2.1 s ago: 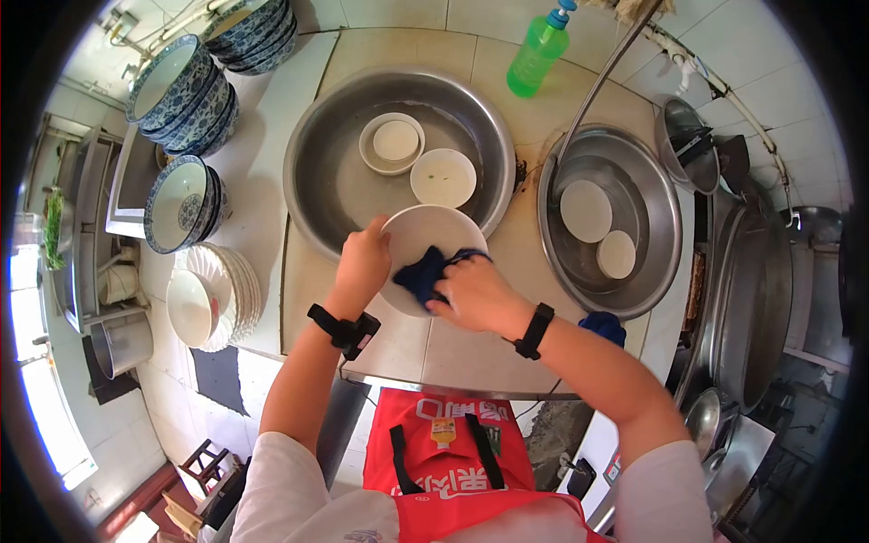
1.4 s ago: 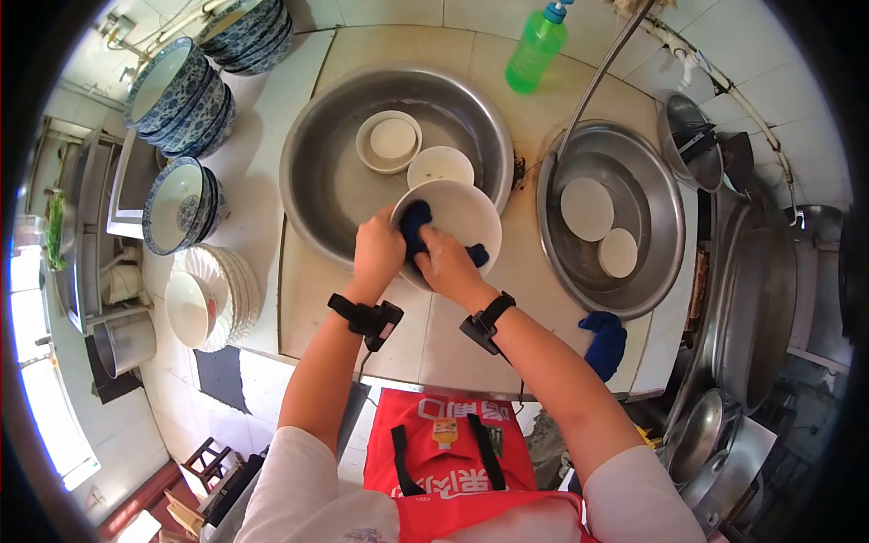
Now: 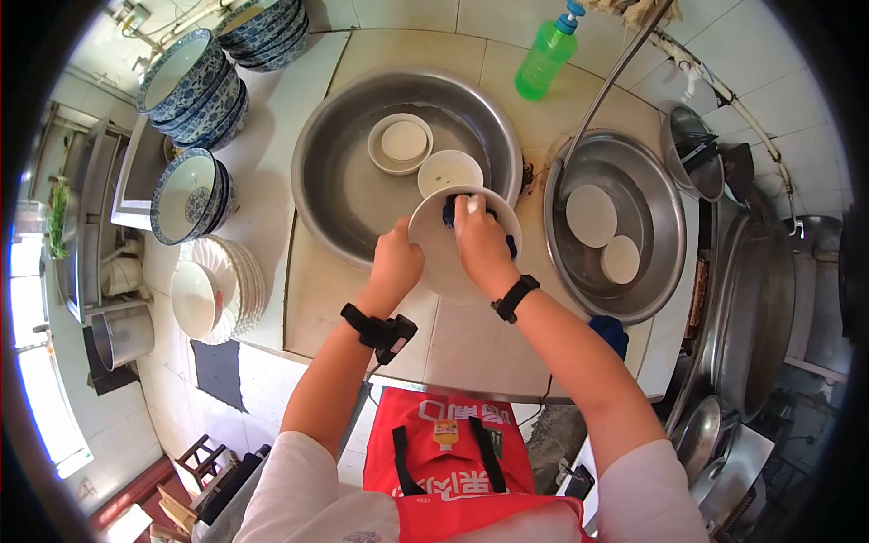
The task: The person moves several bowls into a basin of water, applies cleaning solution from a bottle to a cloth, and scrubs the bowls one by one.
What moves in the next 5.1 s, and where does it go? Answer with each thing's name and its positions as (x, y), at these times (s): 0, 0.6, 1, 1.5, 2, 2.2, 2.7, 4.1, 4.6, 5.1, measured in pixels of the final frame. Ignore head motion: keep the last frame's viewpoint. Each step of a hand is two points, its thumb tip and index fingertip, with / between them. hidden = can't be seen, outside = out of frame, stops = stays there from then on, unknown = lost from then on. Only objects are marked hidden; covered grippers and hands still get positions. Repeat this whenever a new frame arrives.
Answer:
large white bowl with pink flowers: (462, 242) (457, 221) (454, 218) (410, 192) (350, 173) (362, 178) (374, 192) (372, 196) (371, 205) (376, 187)
blue dishcloth: (462, 214) (441, 264) (442, 234) (443, 200) (443, 171) (395, 140) (397, 131) (392, 187) (416, 197) (375, 198)
left hand: (409, 240)/(414, 219) (405, 228)/(414, 214) (404, 220)/(411, 223) (344, 193)/(392, 188) (320, 188)/(334, 165) (365, 196)/(368, 182) (393, 218)/(387, 213) (349, 184)/(371, 169) (359, 200)/(370, 186) (376, 210)/(385, 188)
right hand: (464, 227)/(460, 199) (444, 293)/(442, 266) (470, 266)/(449, 254) (425, 156)/(405, 142) (448, 133)/(455, 140) (390, 144)/(399, 126) (408, 143)/(405, 129) (423, 185)/(434, 138) (403, 209)/(425, 187) (383, 235)/(378, 197)

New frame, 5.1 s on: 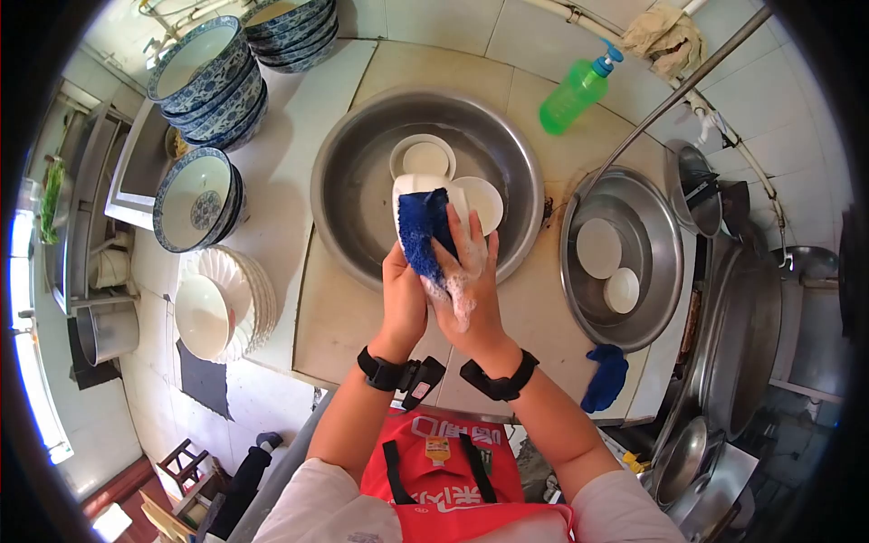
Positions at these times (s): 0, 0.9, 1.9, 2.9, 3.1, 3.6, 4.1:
large white bowl with pink flowers: (421, 217) (440, 264) (437, 242) (433, 251) (436, 245) (442, 238) (607, 275)
blue dishcloth: (425, 231) (485, 242) (473, 246) (501, 253) (495, 186) (457, 229) (620, 317)
left hand: (421, 241)/(429, 219) (429, 272)/(436, 252) (452, 279)/(449, 257) (398, 278)/(402, 246) (405, 277)/(405, 237) (423, 274)/(428, 236) (562, 253)/(598, 218)
right hand: (430, 269)/(430, 231) (485, 192)/(461, 200) (481, 186)/(470, 190) (487, 214)/(494, 220) (498, 192)/(509, 181) (441, 249)/(446, 245) (636, 303)/(613, 304)

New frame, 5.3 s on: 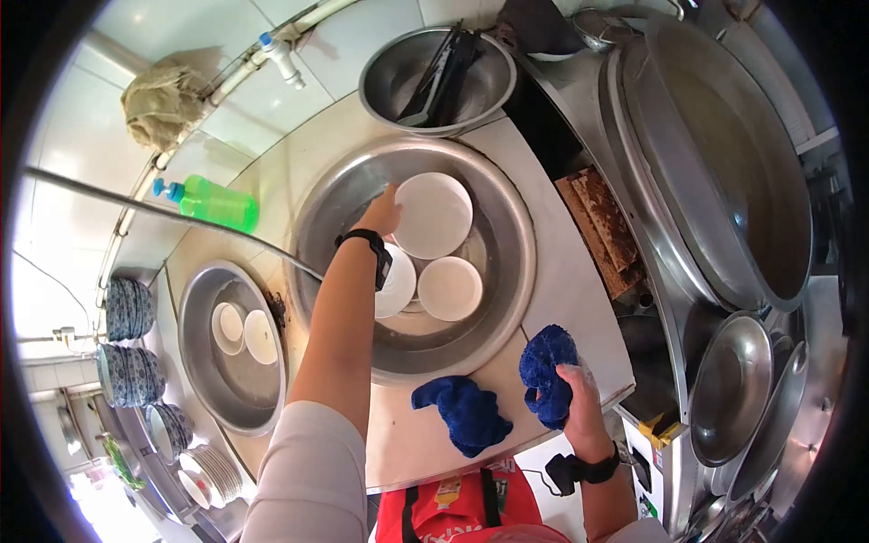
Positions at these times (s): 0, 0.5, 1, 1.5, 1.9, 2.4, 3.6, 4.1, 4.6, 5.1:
medium white bowl with pink flowers: (261, 337) (261, 337) (288, 325) (264, 352) (202, 362) (230, 385) (254, 410) (240, 377) (243, 383) (233, 386)
blue dishcloth: (547, 373) (417, 419) (283, 438) (279, 430) (261, 424) (197, 392) (234, 381) (247, 401) (240, 390) (230, 407)
left hand: (401, 203)/(399, 181) (262, 338)/(262, 339) (279, 343)/(288, 343) (242, 355)/(241, 349) (194, 379)/(185, 356) (221, 403)/(206, 380) (236, 420)/(223, 388) (234, 405)/(216, 376) (236, 409)/(224, 381) (218, 407)/(223, 390)
right hand: (562, 364)/(550, 353) (426, 400)/(421, 392) (279, 428)/(283, 419) (272, 418)/(278, 409) (254, 411)/(256, 405) (200, 391)/(186, 372) (238, 404)/(239, 402) (240, 399)/(242, 387) (238, 393)/(240, 380) (231, 402)/(233, 400)

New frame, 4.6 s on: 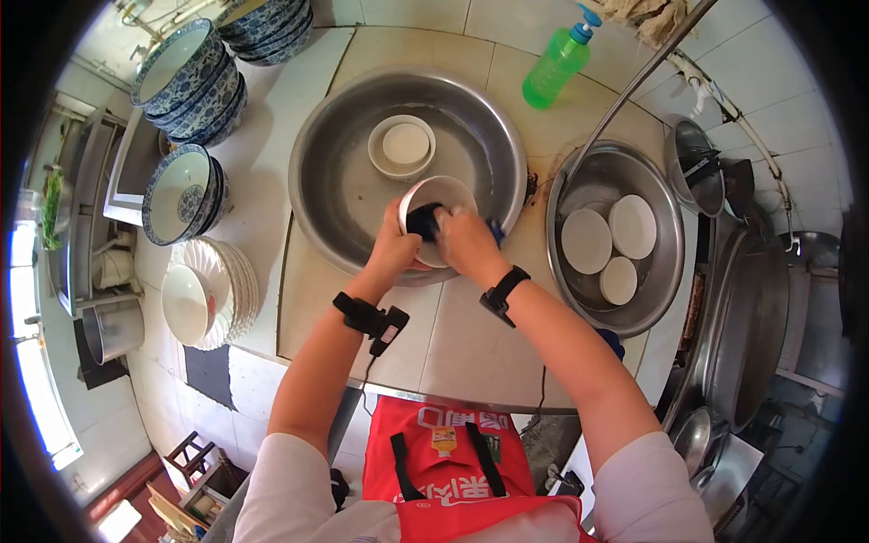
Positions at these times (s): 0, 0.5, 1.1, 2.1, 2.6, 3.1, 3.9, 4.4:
medium white bowl with pink flowers: (437, 217) (422, 210) (423, 266) (416, 231) (428, 220) (416, 261) (426, 213) (415, 217)
blue dishcloth: (432, 221) (426, 233) (449, 272) (435, 232) (419, 232) (437, 263) (409, 231) (460, 261)
left hand: (418, 240)/(413, 197) (401, 221)/(393, 204) (419, 246)/(428, 242) (399, 197)/(405, 190) (384, 208)/(389, 193) (411, 226)/(421, 212) (386, 213)/(391, 216) (354, 205)/(393, 200)
right hand: (431, 224)/(440, 212) (439, 230)/(438, 229) (464, 263)/(464, 266) (457, 236)/(453, 240) (412, 249)/(411, 245) (454, 268)/(458, 269) (414, 256)/(416, 246) (444, 169)/(426, 175)

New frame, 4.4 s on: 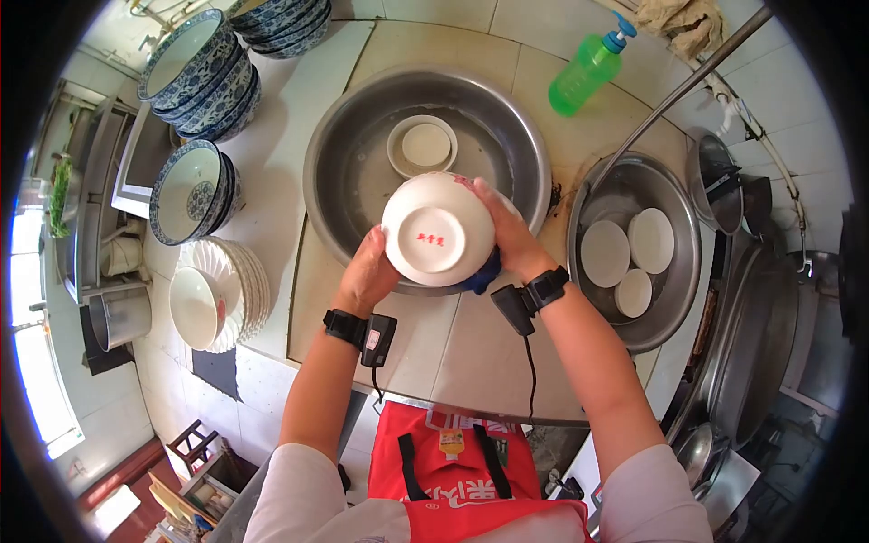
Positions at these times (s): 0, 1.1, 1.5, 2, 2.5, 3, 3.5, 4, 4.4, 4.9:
medium white bowl with pink flowers: (437, 229) (449, 234) (454, 211) (465, 203) (617, 252) (629, 202) (608, 201) (610, 212) stops
blue dishcloth: (482, 278) (470, 190) (508, 216) (510, 222) (645, 279) (702, 342) (699, 343) (686, 329) (621, 304) (556, 293)
left hand: (373, 214)/(413, 208) (457, 246)/(454, 230) (428, 216)/(435, 197) (479, 242)/(472, 213) (614, 272)/(609, 245) (628, 221)/(633, 209) (601, 226)/(609, 212) (586, 231)/(581, 217) (405, 177)/(392, 171) (431, 146)/(419, 148)
right hand: (471, 182)/(450, 185) (470, 178)/(475, 175) (507, 215)/(506, 205) (493, 247)/(515, 228) (668, 264)/(660, 261) (717, 342)/(705, 336) (711, 340)/(698, 332) (704, 325)/(691, 316) (645, 291)/(632, 277) (581, 279)/(580, 275)

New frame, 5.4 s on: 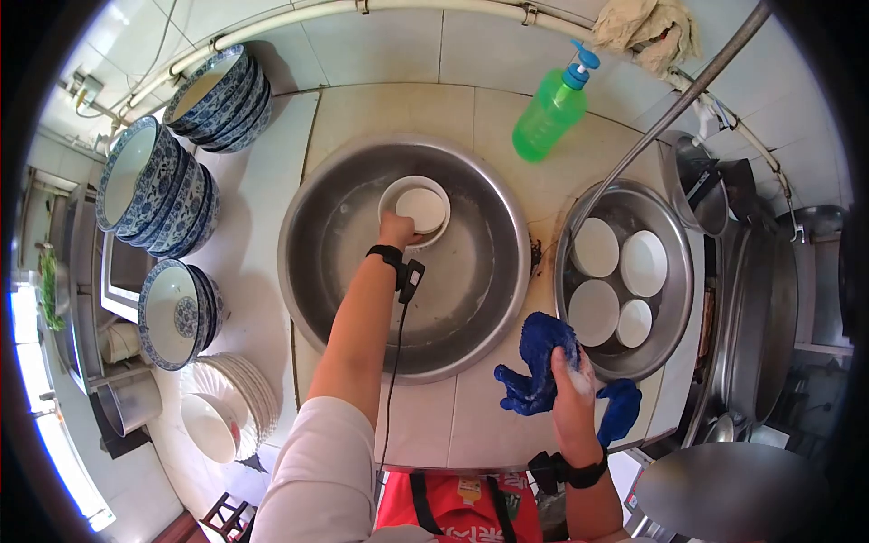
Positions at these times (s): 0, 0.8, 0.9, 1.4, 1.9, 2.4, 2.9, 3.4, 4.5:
blue dishcloth: (538, 361) (537, 369) (533, 369) (517, 374) (526, 377) (529, 375) (524, 370) (454, 307) (434, 333)
small white saucer: (420, 209) (411, 298) (418, 304) (418, 305) (443, 306) (422, 315) (404, 299) (414, 299) (414, 297)
small white saucer: hidden (400, 314) (393, 316) (421, 298) (421, 298) (421, 298) (421, 298) hidden hidden
small white saucer: hidden hidden hidden hidden (443, 318) (419, 327) (405, 325) (405, 325) hidden
left hand: (412, 217)/(402, 206) (373, 295)/(376, 290) (368, 294)/(373, 287) (411, 330)/(433, 294) (435, 326)/(440, 278) (416, 305)/(415, 284) (393, 286)/(386, 286) (400, 309)/(406, 260) (416, 316)/(419, 285)
right hand: (561, 347)/(560, 334) (559, 356)/(557, 342) (551, 351)/(556, 336) (536, 354)/(530, 341) (545, 357)/(540, 348) (548, 357)/(545, 345) (547, 349)/(544, 335) (454, 300)/(469, 276) (421, 336)/(426, 303)

